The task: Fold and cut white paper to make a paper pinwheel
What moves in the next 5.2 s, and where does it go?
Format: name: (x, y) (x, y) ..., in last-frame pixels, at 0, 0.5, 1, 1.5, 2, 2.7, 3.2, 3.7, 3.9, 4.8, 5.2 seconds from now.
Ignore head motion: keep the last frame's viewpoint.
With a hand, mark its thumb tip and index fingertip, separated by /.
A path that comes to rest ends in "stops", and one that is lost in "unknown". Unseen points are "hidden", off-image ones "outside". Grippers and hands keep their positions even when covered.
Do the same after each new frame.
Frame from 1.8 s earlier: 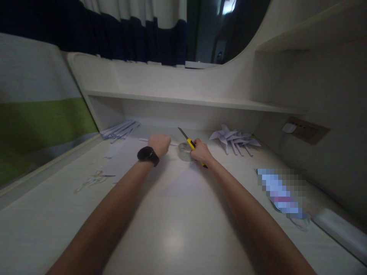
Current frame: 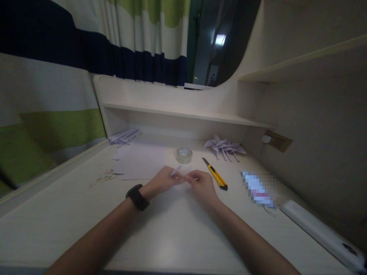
rolled white paper stick: (175, 173) (169, 173) (182, 185) (186, 177) (186, 183) (186, 184) (186, 184) stops
left hand: (187, 180)/(186, 182) (187, 179)/(189, 179) (196, 192)/(197, 193) (186, 177)/(187, 184) (186, 185)/(186, 192) (188, 185)/(187, 193) (188, 184)/(187, 194) (185, 183)/(184, 192) (186, 181)/(184, 191) (183, 184)/(181, 186) (183, 185)/(183, 185)
right hand: (186, 176)/(185, 178) (198, 168)/(197, 168) (186, 178)/(194, 160) (198, 169)/(201, 161) (190, 180)/(190, 184) (189, 182)/(189, 184) (189, 183)/(189, 183) (188, 183)/(189, 171) (189, 181)/(187, 179) (187, 186)/(183, 187) (188, 187)/(187, 190)

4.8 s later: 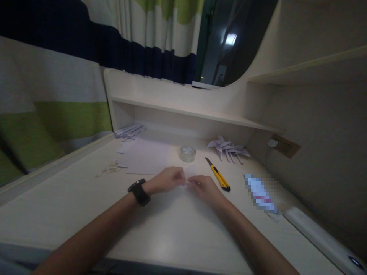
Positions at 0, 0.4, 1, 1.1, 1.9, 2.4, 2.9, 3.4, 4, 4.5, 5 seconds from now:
rolled white paper stick: (186, 182) (186, 181) (188, 178) (189, 178) (190, 181) (188, 180) (188, 182) (190, 184) (187, 187) (184, 189) (185, 194)
left hand: (186, 182)/(184, 184) (186, 182)/(186, 183) (183, 178)/(184, 180) (183, 179)/(183, 179) (187, 181)/(187, 184) (185, 182)/(186, 183) (184, 184)/(184, 184) (187, 188)/(184, 191) (185, 197)/(186, 202) (177, 187)/(178, 192) (183, 195)/(180, 199)
right hand: (190, 184)/(185, 185) (191, 185)/(189, 188) (194, 182)/(191, 182) (195, 181)/(192, 182) (192, 182)/(189, 182) (190, 181)/(188, 181) (188, 183)/(188, 184) (191, 187)/(192, 189) (190, 199)/(189, 202) (192, 191)/(187, 189) (192, 198)/(185, 205)

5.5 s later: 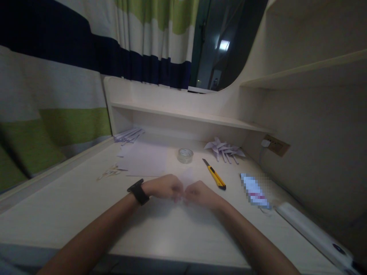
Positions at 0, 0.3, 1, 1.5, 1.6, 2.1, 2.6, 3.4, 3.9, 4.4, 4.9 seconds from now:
yellow utility knife: (214, 175) (214, 175) (214, 175) (214, 175) (214, 175) (214, 175) (214, 175) (212, 170) (217, 166) (220, 191) (214, 188)
rolled white paper stick: (183, 197) (183, 200) (184, 194) (184, 188) (183, 190) (184, 191) (188, 188) (185, 196) (187, 198) hidden hidden
left hand: (179, 196)/(177, 201) (176, 197)/(178, 201) (179, 191)/(179, 196) (174, 185)/(174, 191) (178, 187)/(176, 192) (182, 192)/(181, 195) (187, 188)/(183, 193) (180, 200)/(187, 196) (187, 201)/(185, 205) (188, 180)/(190, 175) (189, 188)/(189, 190)
right hand: (185, 195)/(187, 203) (187, 199)/(187, 207) (186, 196)/(187, 202) (194, 189)/(192, 193) (189, 189)/(188, 192) (186, 192)/(187, 198) (191, 188)/(193, 195) (210, 171)/(215, 171) (216, 169)/(220, 169) (227, 197)/(223, 189) (222, 193)/(218, 174)

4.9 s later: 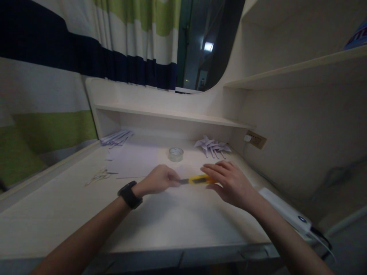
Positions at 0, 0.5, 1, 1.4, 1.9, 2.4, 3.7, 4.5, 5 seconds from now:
yellow utility knife: (201, 180) (215, 177) (219, 183) (217, 186) (216, 187) (216, 187) (216, 188) stops
left hand: (180, 184)/(180, 185) (191, 191)/(186, 193) (179, 194)/(178, 194) (180, 195)/(179, 198) (179, 195)/(177, 199) (179, 196)/(178, 200) (177, 194)/(177, 198) (179, 196)/(173, 198) (179, 196)/(178, 199)
right hand: (209, 184)/(205, 168) (192, 183)/(188, 182) (195, 187)/(196, 186) (193, 191)/(194, 191) stops

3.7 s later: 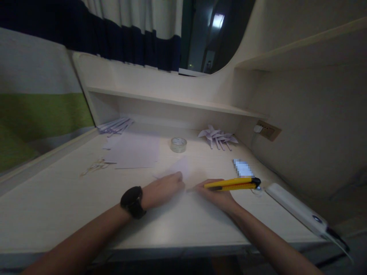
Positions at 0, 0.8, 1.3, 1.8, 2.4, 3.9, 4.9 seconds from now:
yellow utility knife: (225, 185) (226, 187) (226, 188) (227, 188) (227, 189) (232, 191) hidden
rolled white paper stick: (182, 189) (184, 191) (185, 191) (185, 191) (185, 192) (181, 182) (189, 182)
left hand: (180, 187)/(180, 191) (182, 189)/(176, 191) (182, 190)/(181, 192) (182, 190)/(181, 193) (183, 189)/(182, 193) (183, 183)/(181, 185) (189, 180)/(187, 184)

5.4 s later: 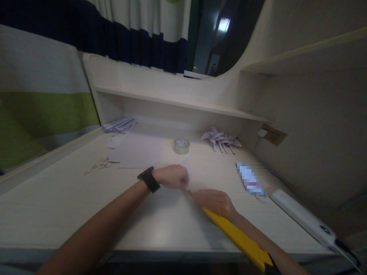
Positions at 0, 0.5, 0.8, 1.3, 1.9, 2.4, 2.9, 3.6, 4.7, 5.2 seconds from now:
yellow utility knife: hidden hidden (249, 181) (237, 158) (229, 152) (235, 160) (220, 168) (215, 170) (211, 171) (213, 177)
rolled white paper stick: (186, 190) (188, 182) (188, 181) (188, 182) (179, 160) (181, 157) hidden hidden hidden hidden
folded white paper triangle: (184, 170) (184, 170) (184, 170) (184, 170) (184, 170) (184, 170) (184, 170) (184, 170) (177, 166) (184, 175)
left hand: (184, 188)/(184, 190) (187, 182)/(185, 185) (185, 181)/(187, 184) (183, 181)/(190, 181) (177, 162)/(181, 156) (173, 161)/(178, 160) (180, 162)/(182, 165) unknown

